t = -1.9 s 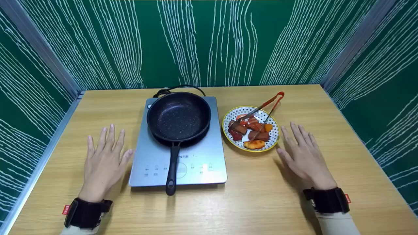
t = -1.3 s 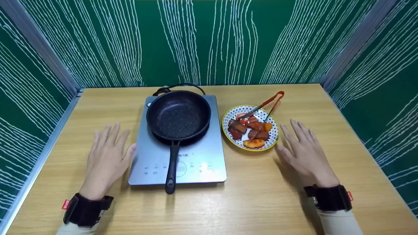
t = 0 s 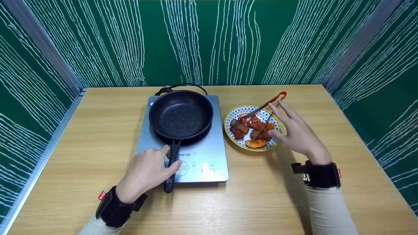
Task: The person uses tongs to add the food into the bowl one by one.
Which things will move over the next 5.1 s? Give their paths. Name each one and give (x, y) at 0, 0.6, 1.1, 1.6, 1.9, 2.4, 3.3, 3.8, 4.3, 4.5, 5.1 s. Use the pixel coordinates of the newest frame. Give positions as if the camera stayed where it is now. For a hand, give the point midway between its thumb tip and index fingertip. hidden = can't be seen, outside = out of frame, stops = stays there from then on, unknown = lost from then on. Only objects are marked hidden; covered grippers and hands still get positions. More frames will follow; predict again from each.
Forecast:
metal tongs with red handle: (262, 112) (262, 112) (262, 112) (262, 112) (262, 112) (262, 112) (262, 112) (262, 112) (266, 116) (271, 113) (282, 119)
left hand: (184, 160) (167, 154) (153, 148) (150, 142) stops

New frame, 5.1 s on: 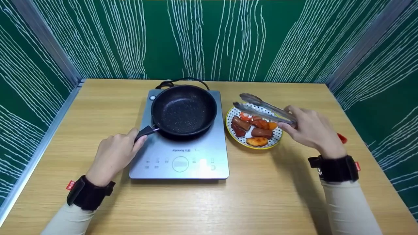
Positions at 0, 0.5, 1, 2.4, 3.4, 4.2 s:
metal tongs with red handle: (286, 117) (289, 128) (287, 131) (281, 133) (284, 133) (287, 130)
right hand: (289, 119) (288, 127) (286, 131) (281, 132) (284, 134) (287, 129)

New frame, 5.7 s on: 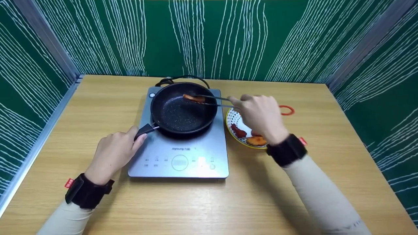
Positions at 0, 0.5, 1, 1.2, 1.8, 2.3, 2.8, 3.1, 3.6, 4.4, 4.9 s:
metal tongs with red handle: (236, 103) (221, 99) (222, 102) (228, 102) (281, 121) (291, 135) (290, 138) (290, 136) (291, 137) (294, 135) (297, 129)
light brown sausage piece: (193, 99) (181, 98) stops
dark red meat piece: (238, 131) (238, 131) (238, 131) (238, 131) (238, 131) (238, 131) (238, 131) (240, 124) (241, 124) (242, 123) (243, 112)
right hand: (242, 101) (226, 95) (223, 98) (227, 99) (279, 118) (287, 133) (286, 138) (287, 135) (288, 135) (290, 133) (293, 128)

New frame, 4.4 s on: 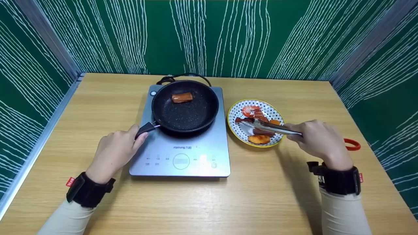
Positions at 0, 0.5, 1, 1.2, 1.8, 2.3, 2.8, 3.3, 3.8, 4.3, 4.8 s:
metal tongs with red handle: (297, 133) (300, 128) (282, 117) (270, 112) (242, 106) (235, 100) (239, 102) (271, 107) (289, 119) (308, 126) (314, 129)
dark red meat piece: (244, 121) (245, 110) (226, 96) (217, 92) (200, 94) (198, 96) (197, 100) stops
right hand: (293, 131) (296, 126) (282, 115) (271, 110) (245, 102) (240, 96) (241, 99) (270, 101) (290, 116) (305, 125) (309, 128)

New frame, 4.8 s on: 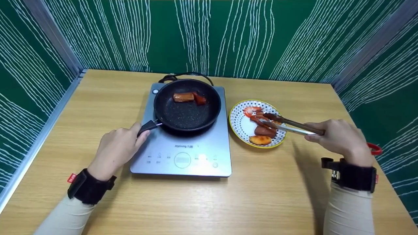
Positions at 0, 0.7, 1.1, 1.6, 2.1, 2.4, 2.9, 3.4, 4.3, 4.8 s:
metal tongs with red handle: (315, 131) (297, 129) (297, 129) (300, 128) (287, 118) (258, 112) (228, 110) (220, 109) (209, 109) (234, 108)
orange-red chicken drumstick: (260, 119) (245, 118) (245, 118) (248, 114) (234, 96) (206, 96) (180, 103) (175, 103) stops
right hand: (311, 131) (294, 128) (294, 128) (297, 126) (286, 115) (260, 111) (228, 109) (221, 108) (212, 105) (235, 104)

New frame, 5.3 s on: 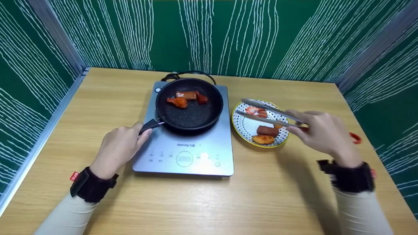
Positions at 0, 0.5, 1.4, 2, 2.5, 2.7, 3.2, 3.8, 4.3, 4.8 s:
metal tongs with red handle: (296, 122) (331, 137) (323, 136) (317, 136) (315, 131) (307, 122) (265, 106) (242, 110) stops
dark brown sausage piece: (268, 131) (268, 131) (263, 125) (262, 123) (258, 115) (250, 107) (211, 95) (196, 104) stops
right hand: (293, 119) (325, 136) (317, 135) (313, 135) (311, 129) (303, 121) (262, 105) (241, 110) stops

